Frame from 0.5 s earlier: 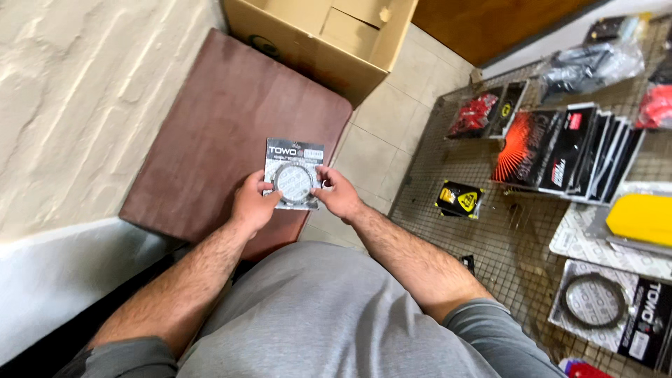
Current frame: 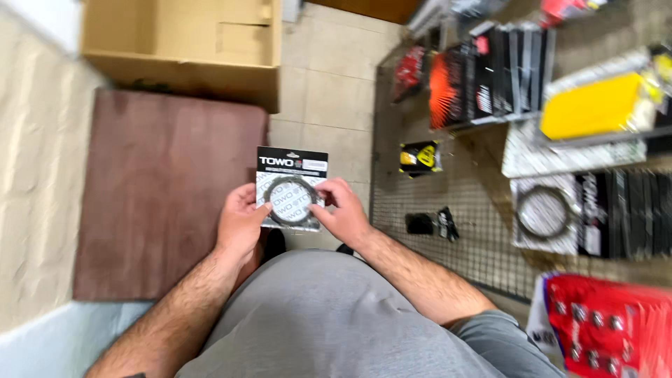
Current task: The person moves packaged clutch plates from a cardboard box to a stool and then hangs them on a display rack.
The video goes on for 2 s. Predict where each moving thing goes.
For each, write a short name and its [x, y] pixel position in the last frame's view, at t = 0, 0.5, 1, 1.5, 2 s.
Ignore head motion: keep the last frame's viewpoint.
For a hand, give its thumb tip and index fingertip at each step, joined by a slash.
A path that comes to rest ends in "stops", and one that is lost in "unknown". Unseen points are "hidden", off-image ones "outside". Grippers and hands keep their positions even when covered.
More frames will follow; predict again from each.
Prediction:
TOWO clutch plate package: [291, 189] [464, 217] [531, 213] [530, 212] [536, 203]
left hand: [273, 205]/[256, 186] [432, 208]/[437, 177] [503, 197]/[520, 172] [505, 191]/[521, 171] [489, 185]/[495, 163]
right hand: [312, 207]/[318, 188] [461, 248]/[472, 243] [521, 245]/[525, 245] [521, 252]/[519, 250] [484, 257]/[488, 246]

